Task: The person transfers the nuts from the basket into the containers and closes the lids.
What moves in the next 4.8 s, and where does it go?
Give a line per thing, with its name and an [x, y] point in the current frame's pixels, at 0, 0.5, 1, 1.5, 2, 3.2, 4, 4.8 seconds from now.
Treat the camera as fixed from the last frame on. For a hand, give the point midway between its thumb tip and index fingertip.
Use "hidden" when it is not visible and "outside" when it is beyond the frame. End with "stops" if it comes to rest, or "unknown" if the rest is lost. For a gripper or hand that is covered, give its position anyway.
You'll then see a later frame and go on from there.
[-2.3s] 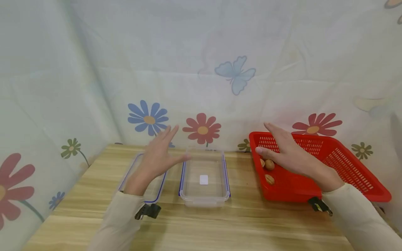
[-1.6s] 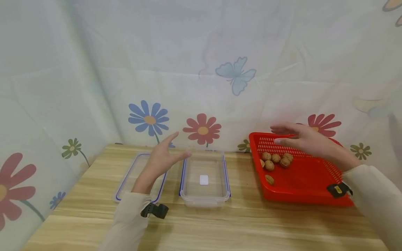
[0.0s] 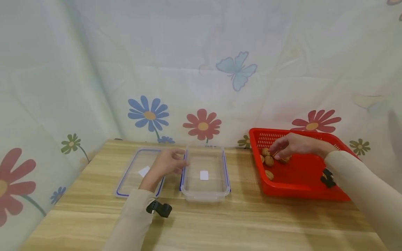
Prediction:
light brown walnut: [269, 175] [269, 175] [269, 175] [269, 174] [268, 163] [251, 142] [246, 140] [233, 144]
right hand: [265, 154] [264, 159] [261, 168] [259, 170] [260, 161] [247, 140] [242, 139] [229, 143]

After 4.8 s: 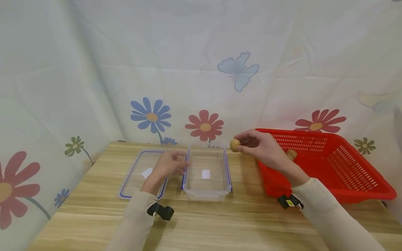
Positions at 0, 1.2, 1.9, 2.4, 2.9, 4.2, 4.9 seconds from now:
light brown walnut: [235, 145] [208, 165] [198, 179] [197, 183] hidden [200, 190] [200, 190]
right hand: [231, 144] [206, 162] [195, 176] [193, 180] [194, 182] [213, 157] [235, 137]

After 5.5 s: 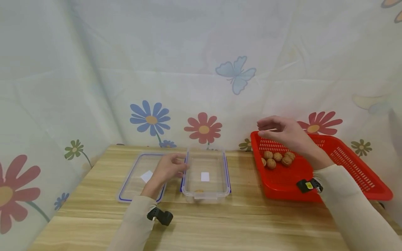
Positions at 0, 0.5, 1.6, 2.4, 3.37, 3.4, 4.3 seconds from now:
right hand: [253, 129] [262, 129] [270, 132] [274, 140] [280, 148] [280, 148] [283, 157]

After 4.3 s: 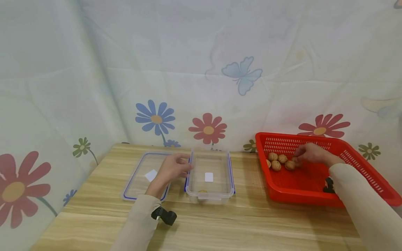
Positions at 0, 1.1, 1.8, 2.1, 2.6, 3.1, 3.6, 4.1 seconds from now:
brown walnut: [296, 160] [294, 150] [278, 133] [270, 129] [254, 136] [235, 153] [222, 167] [217, 179]
right hand: [288, 159] [284, 147] [270, 131] [264, 128] [250, 135] [231, 151] [218, 165] [212, 175]

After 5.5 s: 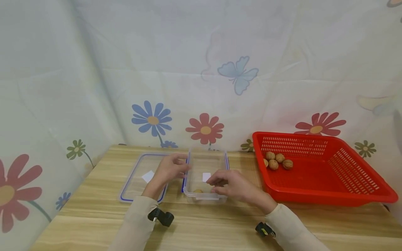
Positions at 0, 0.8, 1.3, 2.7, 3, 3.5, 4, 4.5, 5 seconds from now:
right hand: [206, 186] [212, 170] [232, 146] [265, 135] [270, 140] [276, 147] [280, 154] [279, 160] [280, 161]

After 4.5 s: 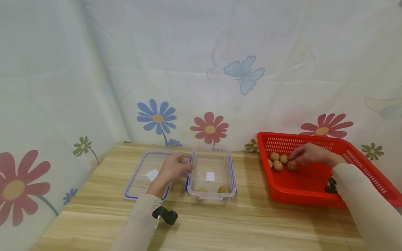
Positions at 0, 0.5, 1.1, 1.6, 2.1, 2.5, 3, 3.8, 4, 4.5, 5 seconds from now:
brown walnut: [292, 165] [292, 165] [288, 153] [280, 143] [265, 138] [251, 143] [231, 155] [217, 176] [216, 180] [213, 187] [213, 189]
right hand: [283, 161] [285, 162] [280, 151] [272, 141] [259, 137] [247, 141] [227, 153] [213, 173] [211, 177] [210, 183] [211, 182]

